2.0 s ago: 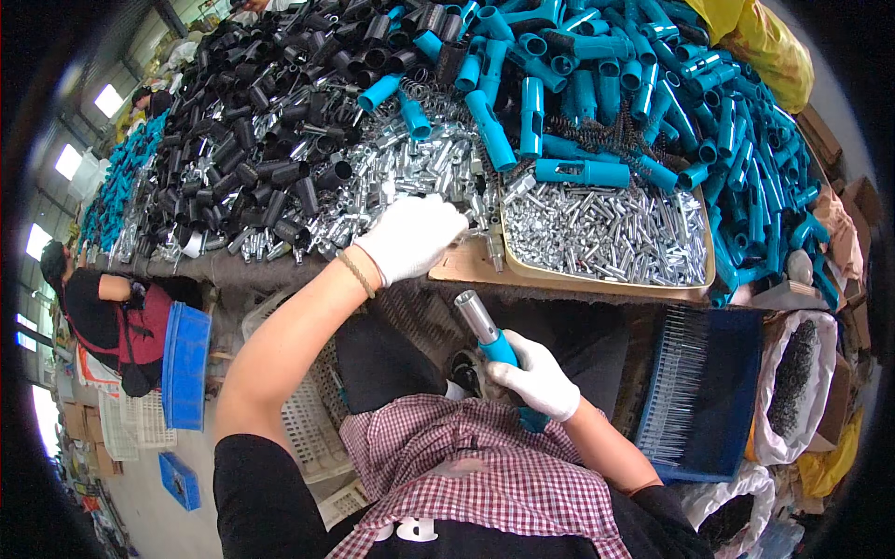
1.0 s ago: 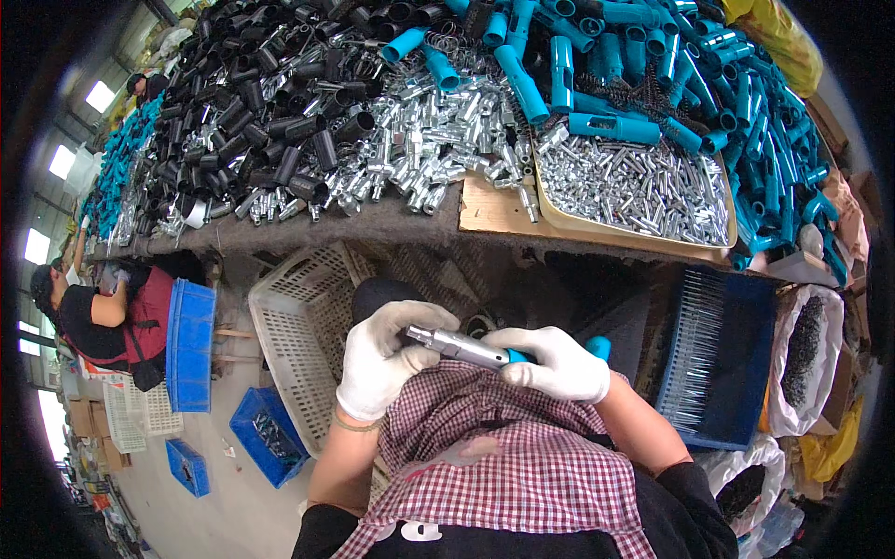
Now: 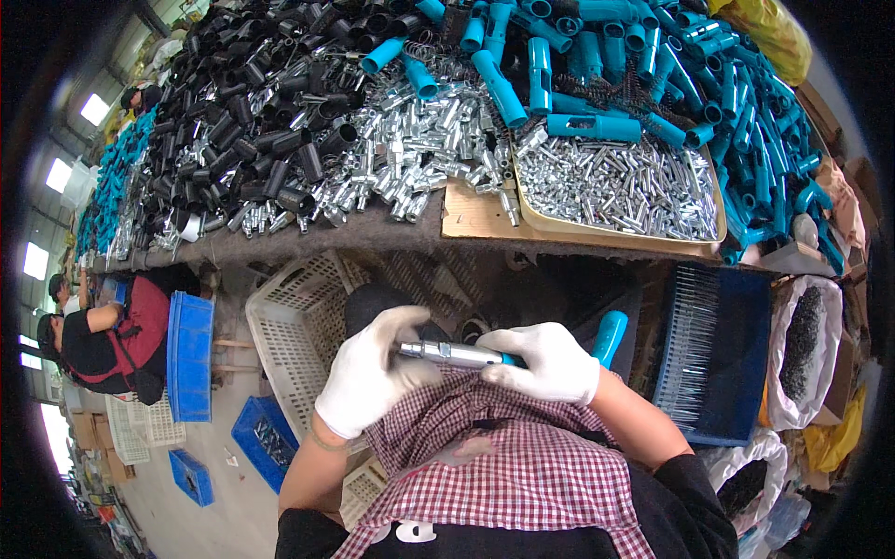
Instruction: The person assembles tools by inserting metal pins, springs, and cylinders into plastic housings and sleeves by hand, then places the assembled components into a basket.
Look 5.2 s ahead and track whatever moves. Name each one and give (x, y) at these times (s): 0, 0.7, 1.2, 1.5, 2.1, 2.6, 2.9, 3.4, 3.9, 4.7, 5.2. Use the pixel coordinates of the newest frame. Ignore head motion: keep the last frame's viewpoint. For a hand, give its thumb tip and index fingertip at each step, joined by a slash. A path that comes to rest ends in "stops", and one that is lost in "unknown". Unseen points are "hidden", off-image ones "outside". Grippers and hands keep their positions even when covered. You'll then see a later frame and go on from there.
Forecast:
teal tool housing with black sleeve and metal barrel: (529, 362) (533, 361) (532, 361) (531, 359) (481, 341) (472, 356) (479, 358) (484, 340) (478, 325) (280, 343) (351, 398)
silver nozzle fitting: (417, 349) (443, 360) (430, 361) (441, 357) (597, 256) hidden hidden hidden hidden (313, 275) (333, 359)
left hand: (430, 371)/(432, 342) (448, 386)/(451, 354) (437, 371)/(443, 351) (448, 374)/(442, 343) (433, 412)/(422, 344) (468, 373)/(464, 338) (473, 362)/(467, 334) (498, 343)/(482, 319) (494, 345)/(485, 331) (281, 406)/(283, 391) (354, 428)/(351, 426)
right hand: (483, 378)/(481, 349) (491, 382)/(486, 352) (491, 382)/(484, 353) (491, 378)/(486, 350) (585, 259)/(553, 264) (473, 330)/(475, 332) (477, 343)/(475, 333) (484, 313)/(483, 312) (483, 305)/(482, 304) (538, 312)/(527, 312) (527, 330)/(529, 328)

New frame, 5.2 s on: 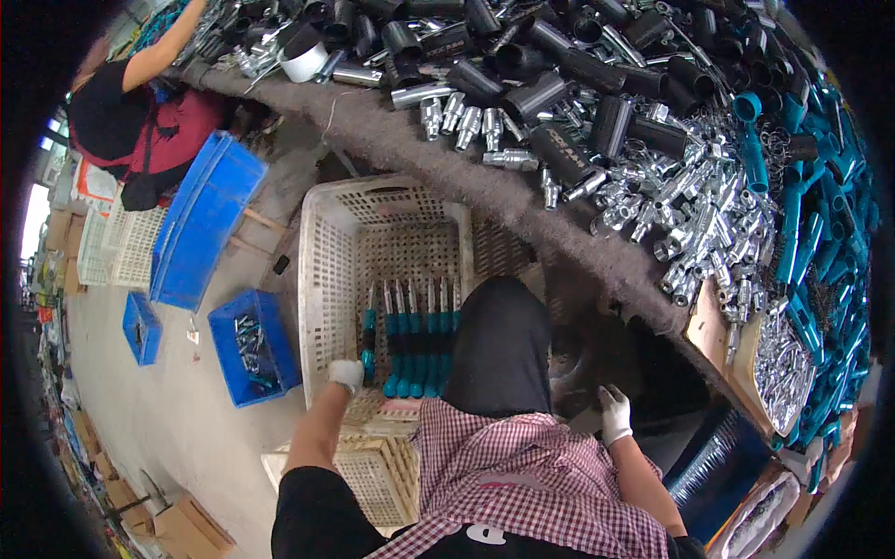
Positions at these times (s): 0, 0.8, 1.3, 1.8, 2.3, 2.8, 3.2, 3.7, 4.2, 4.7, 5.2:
teal tool housing with black sleeve and metal barrel: (369, 340) (400, 351) (400, 351) (400, 351) (400, 351) (400, 351) (400, 351) (400, 351) (400, 351) (400, 351) hidden
slotted metal cylinder: hidden hidden hidden hidden hidden hidden hidden (624, 5) (678, 362) (663, 389) (634, 391)
short metal plunger pin: hidden hidden hidden hidden hidden hidden hidden hidden hidden outside (640, 392)
left hand: (359, 374)/(356, 369) (404, 329)/(399, 311) (703, 331)/(714, 317) (683, 319)/(687, 312) (689, 246)/(698, 240) (597, 66)/(592, 56) (598, 48)/(609, 53) (617, 27)/(614, 12) (723, 213)/(719, 188) outside (652, 387)/(622, 366)
right hand: (599, 387)/(598, 383) (595, 381)/(588, 374) (628, 399)/(614, 385) (632, 394)/(616, 380) (639, 399)/(621, 387) (636, 397)/(614, 386) (623, 391)/(602, 380) (625, 391)/(597, 375) (705, 335)/(659, 334) (672, 389)/(650, 361) (634, 423)/(652, 386)

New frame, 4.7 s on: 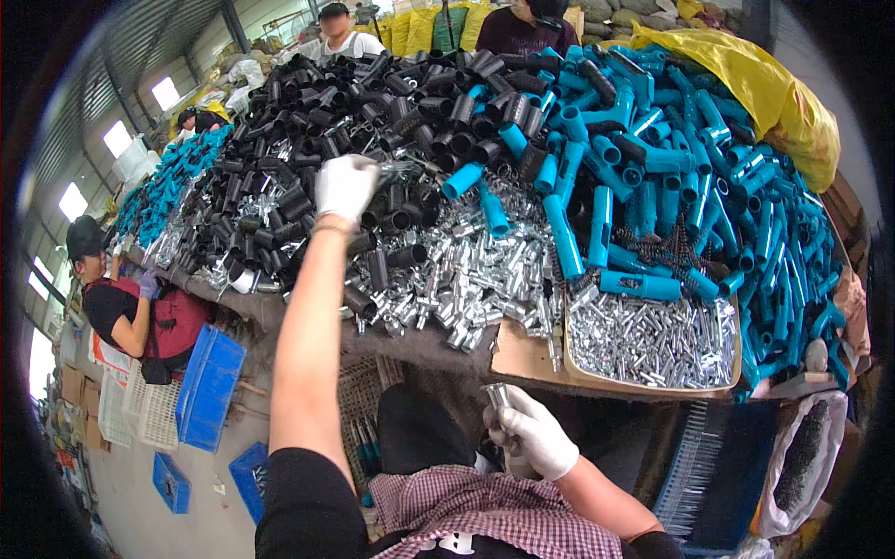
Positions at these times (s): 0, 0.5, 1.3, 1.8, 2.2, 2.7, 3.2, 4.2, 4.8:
slotted metal cylinder: (502, 412) (480, 423) (454, 434) (442, 430) (444, 415) (489, 403) (485, 394) (435, 437) (442, 418)
short metal plunger pin: (375, 168) (431, 412) hidden hidden hidden hidden hidden hidden hidden
wire coil spring: hidden hidden hidden (530, 156) (586, 283) (530, 393) (530, 396) (455, 407) (488, 433)
wire coil spring: hidden hidden hidden hidden hidden (568, 392) (553, 391) (511, 340) (529, 350)
left hand: (371, 167)/(371, 167) (414, 402)/(418, 400) (458, 446)/(436, 409) (444, 440)/(430, 406) (443, 396)/(456, 380) (521, 408)/(519, 381) (506, 396)/(508, 373) (422, 389)/(447, 386) (471, 430)/(470, 419)
right hand: (499, 409)/(485, 397) (497, 448)/(500, 415) (548, 227)/(549, 222) (531, 164)/(534, 151) (633, 274)/(622, 253) (583, 398)/(571, 376) (567, 406)/(558, 386) (513, 363)/(529, 339) (521, 424)/(508, 413)

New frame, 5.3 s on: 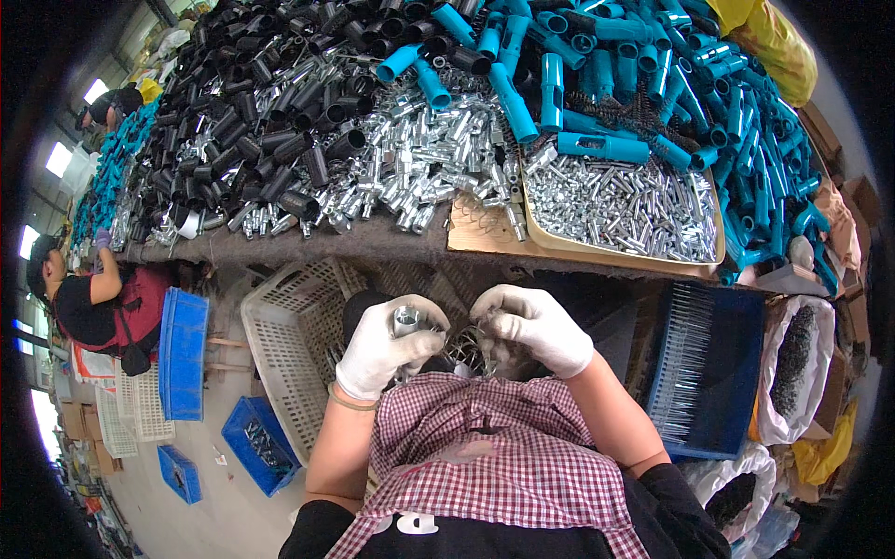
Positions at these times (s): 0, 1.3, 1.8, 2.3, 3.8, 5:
slotted metal cylinder: (407, 321) (422, 347) (412, 331) (400, 326) (487, 370) (502, 361)
wire coil spring: (460, 337) (473, 287) (468, 302) (444, 275) hidden (534, 342)
left hand: (441, 337)/(441, 326) (433, 307)/(433, 309) (437, 313)/(433, 319) (427, 308)/(415, 305) (482, 386)/(501, 351) (499, 370)/(494, 350)
right hand: (490, 319)/(473, 318) (503, 309)/(490, 295) (518, 290)/(480, 298) (582, 248)/(595, 214) (514, 359)/(495, 359) (682, 330)/(687, 324)

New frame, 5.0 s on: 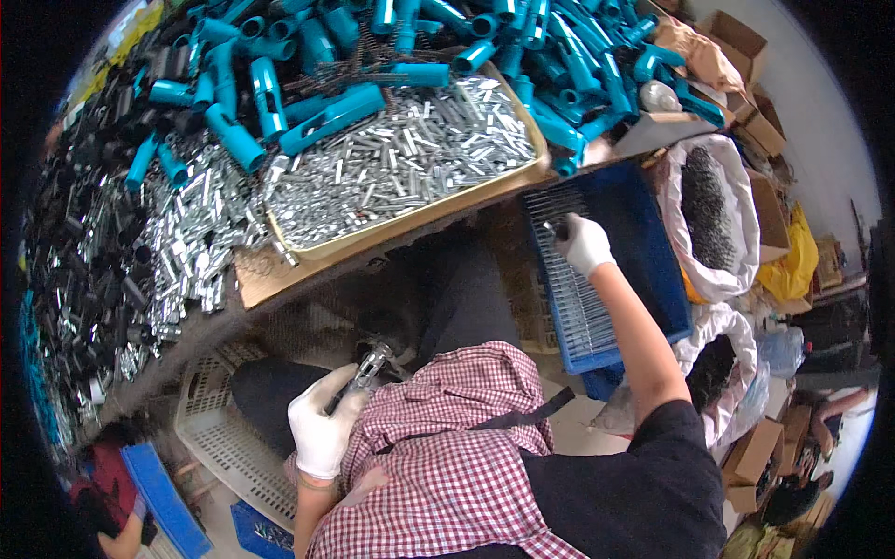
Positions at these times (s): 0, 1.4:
slotted metal cylinder: (361, 380) (289, 403)
wire coil spring: (383, 345) (303, 363)
long thin metal rod: (555, 226) (349, 363)
left hand: (360, 392)/(350, 372) (299, 420)/(278, 393)
right hand: (561, 238)/(564, 230) (367, 356)/(366, 344)

